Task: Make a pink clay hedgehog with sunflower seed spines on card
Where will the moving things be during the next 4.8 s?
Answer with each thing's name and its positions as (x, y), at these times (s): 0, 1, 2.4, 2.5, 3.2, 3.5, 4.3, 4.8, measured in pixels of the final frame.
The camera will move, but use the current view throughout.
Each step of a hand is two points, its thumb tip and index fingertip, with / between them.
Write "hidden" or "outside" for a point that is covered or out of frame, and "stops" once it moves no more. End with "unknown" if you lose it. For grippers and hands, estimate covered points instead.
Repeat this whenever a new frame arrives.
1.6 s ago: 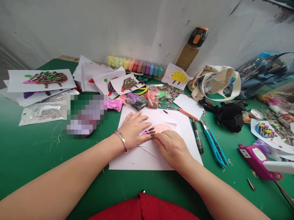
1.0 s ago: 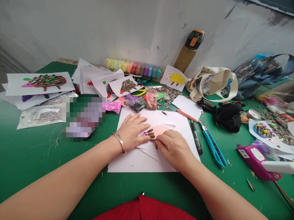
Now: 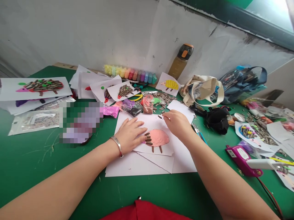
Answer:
sunflower seed: (160, 117) (153, 132) (150, 133) stops
sunflower seed: hidden hidden hidden hidden hidden (161, 113) (162, 114) (155, 131)
left hand: (146, 136)/(147, 132) (147, 137)/(147, 131) (148, 142)/(149, 134) stops
right hand: (166, 118)/(162, 120) (157, 132)/(153, 135) (157, 128)/(153, 127) (160, 127)/(156, 128) (167, 117)/(162, 119) (166, 113)/(163, 115) (166, 116)/(160, 116) (159, 132)/(154, 133)

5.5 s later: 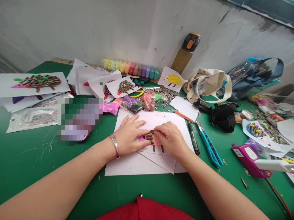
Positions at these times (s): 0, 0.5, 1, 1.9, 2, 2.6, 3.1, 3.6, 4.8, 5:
sunflower seed: hidden hidden hidden hidden hidden (164, 124) (156, 135) (153, 134) stops
right hand: (157, 131)/(154, 135) (155, 132)/(156, 140) (160, 132)/(158, 136) (172, 114)/(167, 115) (174, 111)/(170, 114) (169, 122)/(163, 122) (162, 134)/(156, 135) (160, 134)/(155, 141) (160, 134)/(157, 138) (159, 134)/(155, 138)

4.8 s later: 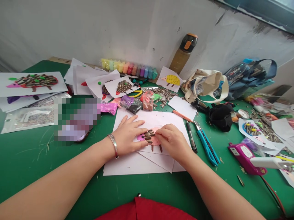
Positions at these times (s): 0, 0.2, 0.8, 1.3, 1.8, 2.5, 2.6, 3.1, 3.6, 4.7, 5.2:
sunflower seed: hidden hidden hidden hidden (162, 104) (166, 123) (165, 124) (155, 132) (152, 131) stops
right hand: (158, 134)/(156, 138) (157, 134)/(154, 137) (156, 134)/(154, 140) (170, 112)/(165, 113) (165, 106)/(163, 108) (171, 123)/(165, 121) (169, 125)/(165, 123) (159, 132)/(156, 136) (157, 133)/(152, 136) (154, 133)/(153, 137) (156, 132)/(157, 138)

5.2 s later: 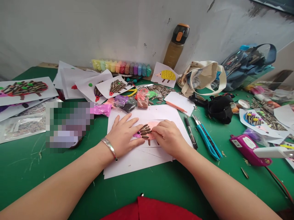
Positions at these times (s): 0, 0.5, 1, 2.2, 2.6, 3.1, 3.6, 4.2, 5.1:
sunflower seed: hidden hidden hidden (155, 103) (155, 122) (149, 134) stops
right hand: (153, 131)/(154, 137) (152, 132)/(154, 137) (161, 123)/(157, 126) (160, 105)/(156, 108) (158, 120)/(154, 120) (152, 132)/(150, 137) (152, 132)/(153, 138) (152, 134)/(150, 138) (154, 136)/(154, 140)

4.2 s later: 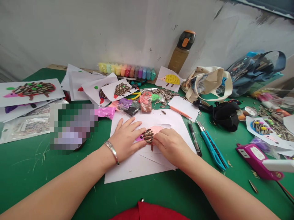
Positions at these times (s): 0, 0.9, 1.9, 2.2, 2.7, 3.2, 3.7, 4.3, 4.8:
sunflower seed: (164, 112) (164, 112) (164, 110) (158, 143) (153, 141) stops
right hand: (155, 140)/(153, 143) (158, 141)/(157, 146) (168, 111)/(166, 112) (164, 142)/(159, 146) (162, 145)/(153, 146) (161, 142)/(152, 145) (159, 143)/(153, 144) (159, 142)/(157, 146) (159, 141)/(156, 146)

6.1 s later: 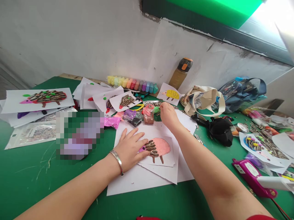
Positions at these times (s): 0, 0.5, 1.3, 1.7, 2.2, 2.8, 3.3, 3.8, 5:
bag of reddish-brown clay: (149, 116) (149, 116) (146, 117) (141, 123) stops
bag of green clay: (157, 111) (158, 111) (149, 108) (144, 113) stops
pile of sunflower seeds: (167, 108) (167, 108) (167, 108) (167, 108) (167, 107) (160, 111) (158, 113) stops
right hand: (163, 108)/(160, 109) (167, 107)/(161, 107) (154, 111)/(153, 111) (152, 111)/(148, 108) (154, 108)/(147, 108) (167, 105)/(162, 100) (169, 118)/(164, 111) (177, 136)/(169, 132) (164, 143)/(158, 144)

